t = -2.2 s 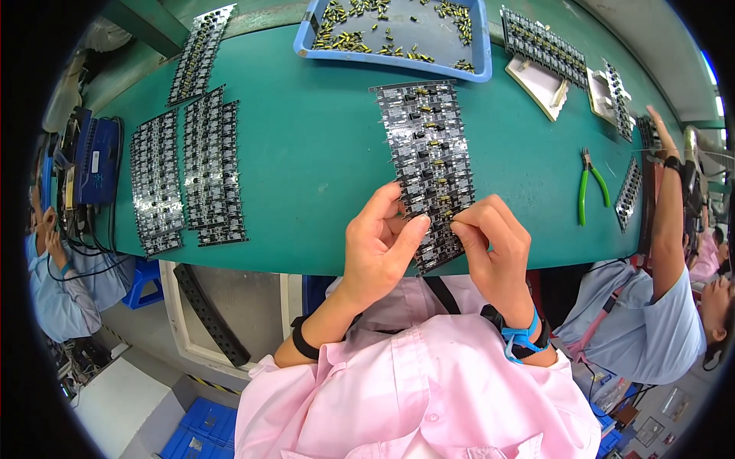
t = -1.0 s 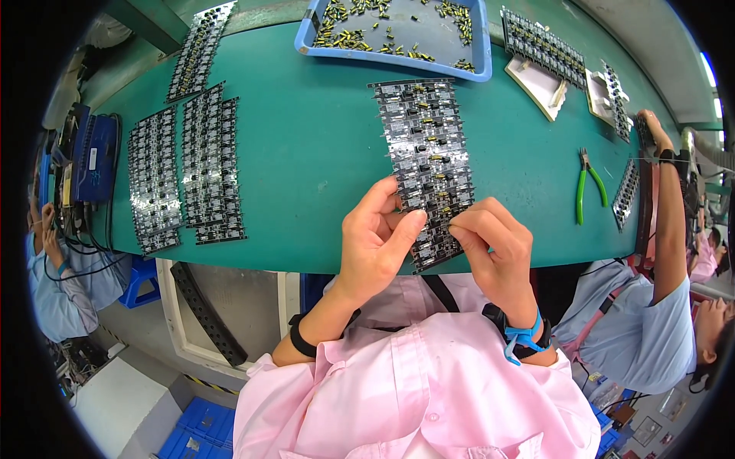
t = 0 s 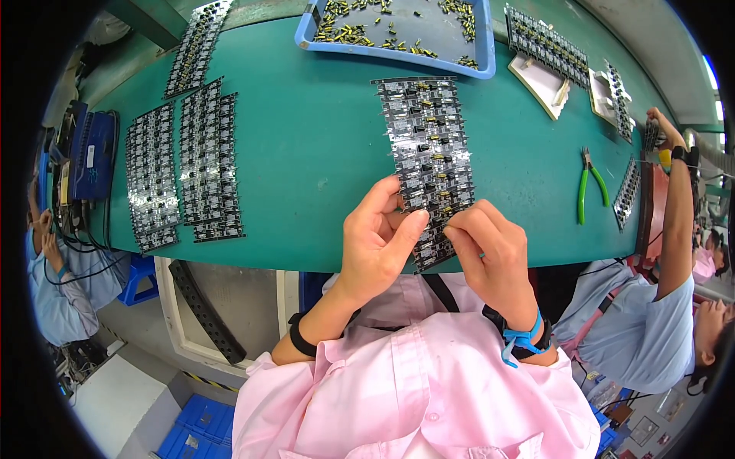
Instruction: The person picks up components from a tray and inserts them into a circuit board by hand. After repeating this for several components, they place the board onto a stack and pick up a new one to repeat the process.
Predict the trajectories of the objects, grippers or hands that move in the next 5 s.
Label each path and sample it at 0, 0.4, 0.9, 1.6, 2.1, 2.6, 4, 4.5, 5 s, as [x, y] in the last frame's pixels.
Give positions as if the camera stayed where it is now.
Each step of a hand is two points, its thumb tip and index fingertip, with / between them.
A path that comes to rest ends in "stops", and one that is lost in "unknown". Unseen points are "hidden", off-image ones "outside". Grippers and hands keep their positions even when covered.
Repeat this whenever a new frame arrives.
black circuit board panel with capacitors: [427, 166] [423, 162] [424, 163] [282, 224] [266, 262] [290, 240] [336, 291] [350, 282] [334, 212]
stack of black circuit board panels: hidden hidden [541, 190] [541, 190] [541, 190] [523, 182] [211, 163] [220, 138] [214, 153]
left hand: [425, 215]/[417, 177] [418, 214]/[407, 175] [418, 214]/[409, 175] [277, 281]/[255, 240] [266, 312]/[243, 271] [284, 294]/[268, 247] [327, 354]/[314, 310] [335, 351]/[323, 304] [334, 277]/[317, 230]
right hand: [458, 229]/[460, 229] [462, 216]/[479, 185] [458, 220]/[470, 179] [479, 261]/[510, 221] [539, 136]/[564, 124] [521, 166]/[536, 172] [260, 172]/[276, 144] [241, 143]/[275, 134] [399, 66]/[407, 68]

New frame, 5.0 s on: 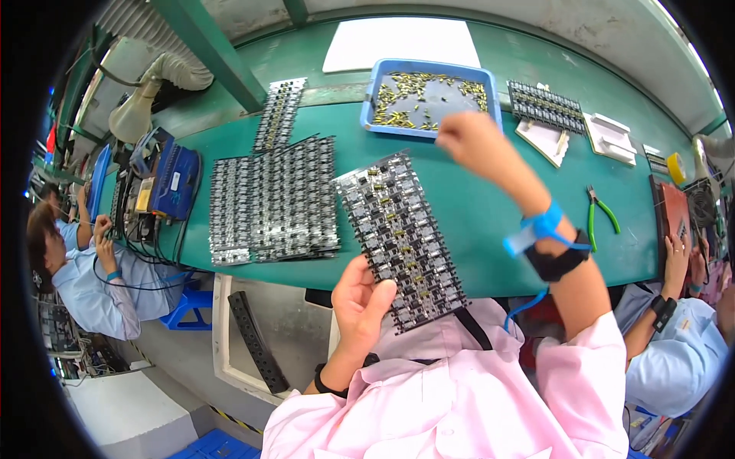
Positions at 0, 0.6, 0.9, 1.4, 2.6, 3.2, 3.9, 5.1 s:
black circuit board panel with capacitors: [399, 239] [435, 216] [438, 216] [450, 211] [453, 206] [448, 205] [446, 207] [458, 313]
left hand: [396, 285]/[385, 252] [429, 248]/[418, 221] [428, 245]/[419, 221] [445, 243]/[437, 217] [453, 242]/[443, 219] [449, 239]/[438, 213] unknown
right hand: [441, 140]/[447, 141] [441, 90]/[444, 86] [503, 142]/[499, 142] [492, 267]/[491, 263] [486, 266]/[485, 260] [485, 266]/[487, 254] [479, 260]/[484, 236] [501, 272]/[500, 279]

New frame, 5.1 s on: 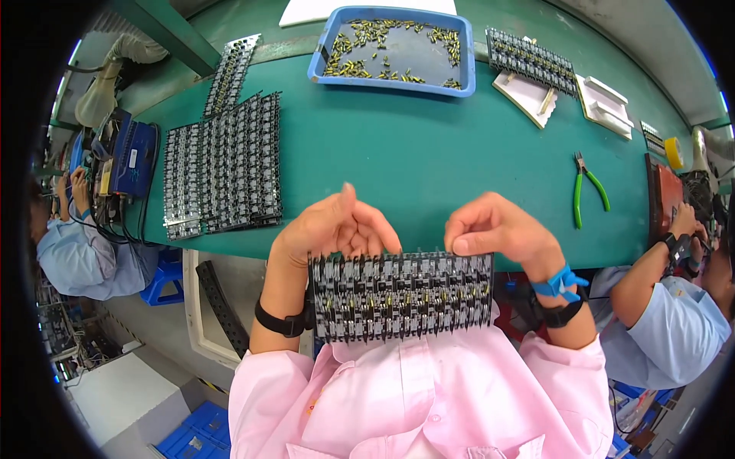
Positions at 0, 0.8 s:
black circuit board panel with capacitors: [402, 296] [401, 174]
left hand: [370, 218]/[394, 246] [369, 202]/[374, 189]
right hand: [455, 249]/[456, 255] [463, 190]/[465, 197]

